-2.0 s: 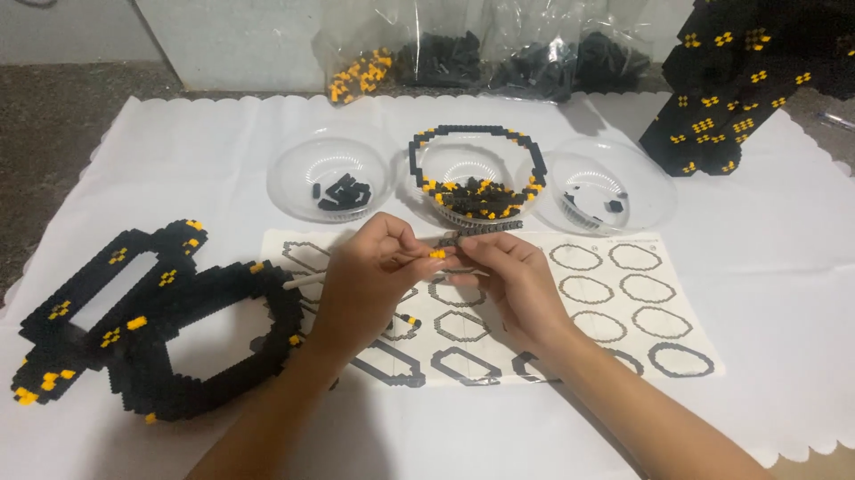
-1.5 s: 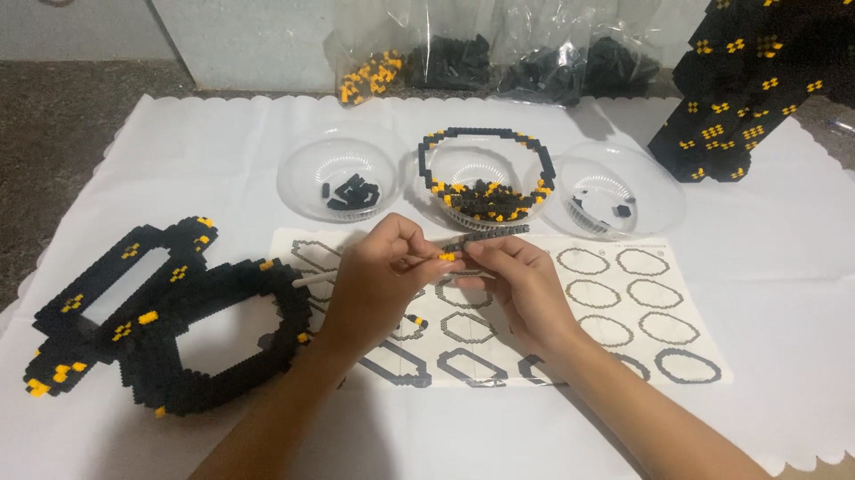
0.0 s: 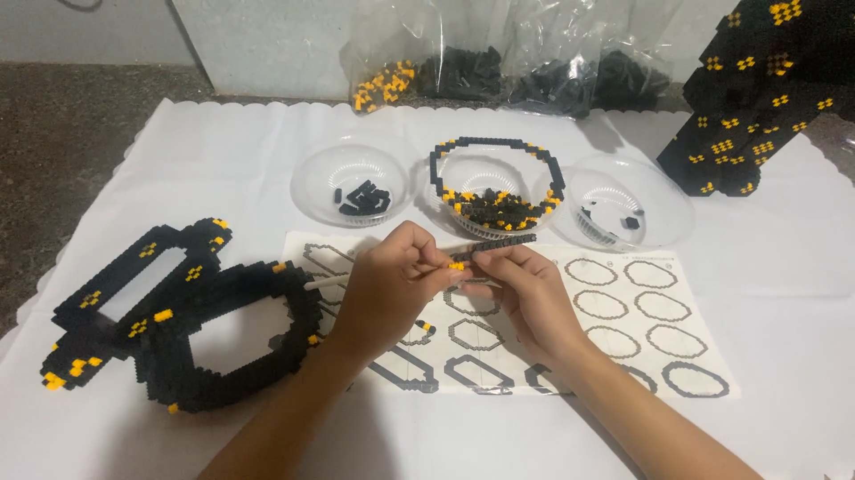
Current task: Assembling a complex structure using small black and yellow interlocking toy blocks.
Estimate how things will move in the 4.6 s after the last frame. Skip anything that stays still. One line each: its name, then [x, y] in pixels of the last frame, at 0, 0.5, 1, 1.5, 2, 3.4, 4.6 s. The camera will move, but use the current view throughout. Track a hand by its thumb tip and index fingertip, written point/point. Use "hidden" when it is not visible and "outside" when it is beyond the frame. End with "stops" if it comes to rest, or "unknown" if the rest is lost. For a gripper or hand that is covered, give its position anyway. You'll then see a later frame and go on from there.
long black block strip with yellow tip: [492, 248] [491, 248] [490, 248] [489, 251] [461, 257] [467, 297] [477, 291]
small white toy mallet: [331, 280] [331, 281] [331, 281] [334, 280] hidden [413, 256] [448, 288]
left hand: [451, 272]/[437, 266] [450, 272]/[436, 266] [451, 273]/[437, 267] [450, 269]/[434, 262] [430, 265]/[435, 258] [404, 248]/[410, 243] [432, 296]/[434, 297]
right hand: [480, 257]/[468, 262] [480, 260]/[467, 263] [482, 256]/[469, 261] [479, 261]/[468, 260] [495, 255]/[552, 205] [462, 305]/[452, 287] [465, 303]/[454, 283]

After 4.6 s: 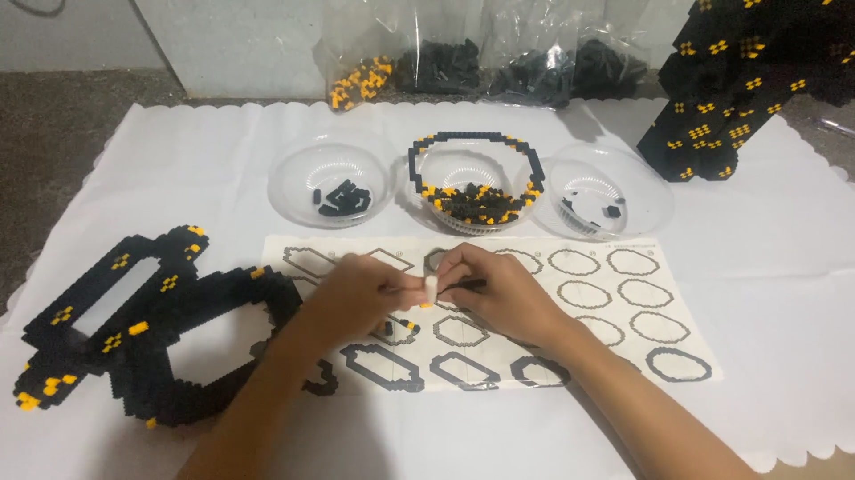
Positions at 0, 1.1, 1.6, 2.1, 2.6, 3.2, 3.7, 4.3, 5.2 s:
long black block strip with yellow tip: [458, 288] [453, 289] [457, 285] [417, 290] [318, 334] [363, 319] [429, 310] stops
small white toy mallet: [429, 287] [428, 267] [441, 269] [374, 286] [308, 302] [369, 270] stops
short angled black and yellow block section: [394, 325] [394, 325] [394, 325] [394, 325] [394, 325] [394, 325] [359, 342] [369, 327] [385, 303]
left hand: [413, 295]/[416, 296] [428, 282]/[415, 286] [432, 271]/[427, 280] [392, 273]/[381, 276] [253, 350]/[292, 296] [322, 302]/[321, 275] [364, 335]/[383, 317] [390, 286]/[397, 280] [407, 269]/[414, 271]
right hand: [447, 301]/[435, 281] [443, 300]/[432, 261] [449, 293]/[442, 264] [437, 297]/[425, 263] [358, 344]/[333, 321] [357, 339]/[339, 306] [430, 293]/[410, 293] [416, 290]/[407, 283] [415, 290]/[412, 281]

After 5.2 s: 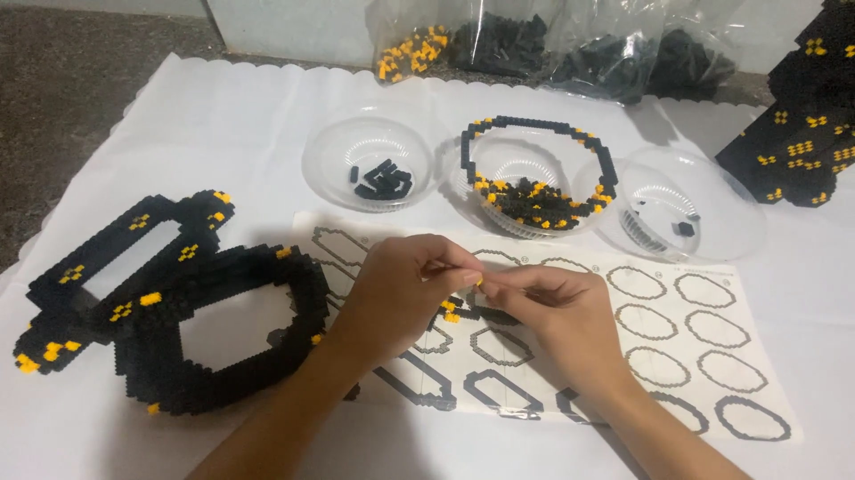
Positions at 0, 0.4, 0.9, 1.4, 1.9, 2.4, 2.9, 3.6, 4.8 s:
tiny yellow block: [478, 281] [485, 278] [488, 276] [492, 274] [496, 271] hidden hidden hidden hidden
tiny black block: hidden hidden hidden hidden hidden hidden [511, 277] [483, 296] hidden
left hand: [472, 267]/[478, 270] [474, 264]/[475, 262] [486, 259]/[483, 260] [486, 266]/[490, 262] [498, 279]/[504, 258] [499, 292]/[477, 276] [421, 295]/[436, 282] [536, 196]/[541, 171] [515, 165]/[535, 186]
right hand: [479, 292]/[476, 281] [484, 289]/[483, 278] [490, 281]/[482, 273] [507, 270]/[511, 259] [505, 280]/[487, 260] [502, 304]/[484, 286] [516, 288]/[503, 258] [485, 295]/[480, 304] [486, 294]/[483, 305]

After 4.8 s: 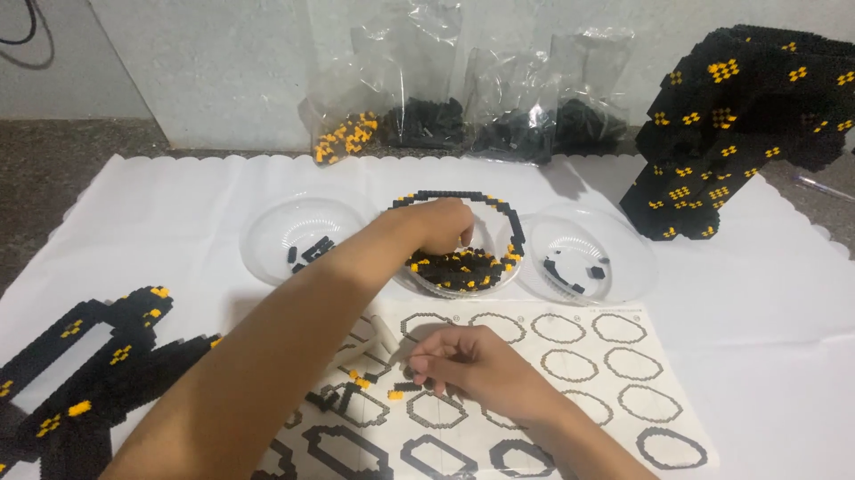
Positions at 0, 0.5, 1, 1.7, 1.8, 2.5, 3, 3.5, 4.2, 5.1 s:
left hand: [441, 232]/[464, 248] [451, 240]/[460, 251] [467, 206]/[484, 206] [447, 306]/[450, 282] [440, 315]/[442, 288] [388, 288]/[387, 262] [380, 316]/[382, 303] [390, 337]/[397, 324] [396, 359]/[402, 342] [396, 362]/[411, 337]
right hand: [411, 363]/[410, 373] [416, 355]/[420, 374] [445, 327]/[418, 338] [457, 311]/[443, 333] [454, 321]/[441, 346] [471, 229]/[479, 263] [416, 359]/[407, 354] [451, 342]/[425, 334] [423, 366]/[410, 354] [417, 367]/[414, 312]

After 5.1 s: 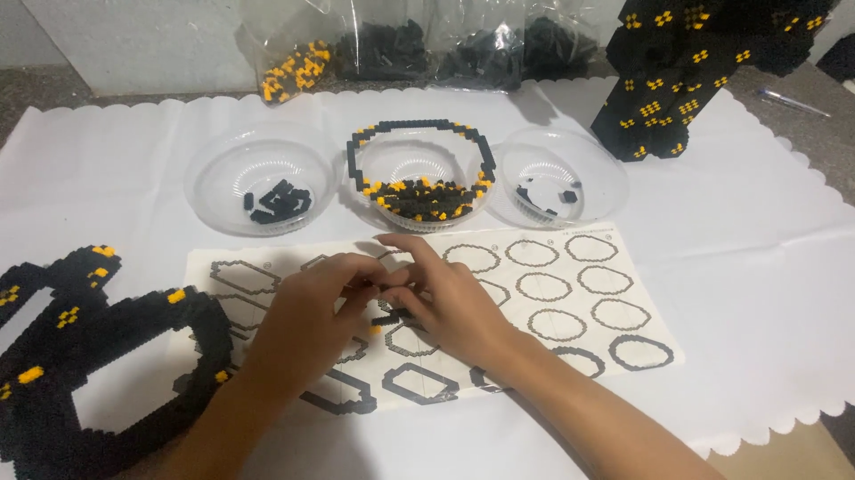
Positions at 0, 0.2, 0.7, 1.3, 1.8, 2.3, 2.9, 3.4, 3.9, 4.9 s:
long black block strip with yellow tip: [397, 320] [397, 320] [397, 320] [396, 320] [401, 297] [400, 293] [388, 302] [387, 304] [391, 305] [394, 299]
left hand: [367, 295]/[380, 269] [369, 291]/[383, 270] [356, 309]/[370, 281] [357, 295]/[365, 274] [364, 291]/[374, 273] [353, 285]/[372, 276] [372, 299]/[386, 292] [377, 302]/[386, 293] stops
right hand: [389, 297]/[381, 242] [385, 301]/[375, 254] [399, 301]/[388, 303] [377, 339]/[395, 314] [383, 307]/[395, 295] [385, 304]/[385, 309] [381, 311]/[375, 326] [383, 312]/[376, 331] [389, 316]/[387, 329] [387, 313]/[383, 322]

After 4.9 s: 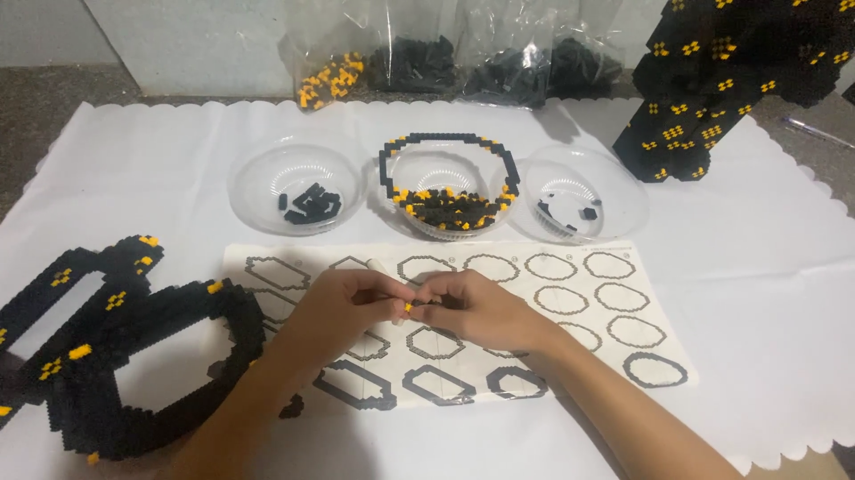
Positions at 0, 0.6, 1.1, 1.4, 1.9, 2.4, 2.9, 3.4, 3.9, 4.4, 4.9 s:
right hand: [413, 316]/[408, 325] [414, 317]/[408, 328] [411, 313]/[405, 325] [408, 316]/[405, 331] [412, 312]/[403, 327] [411, 313]/[407, 328] [412, 312]/[407, 329] [412, 315]/[405, 331] [410, 318]/[405, 332] [415, 326]/[412, 342] [415, 327]/[405, 342]

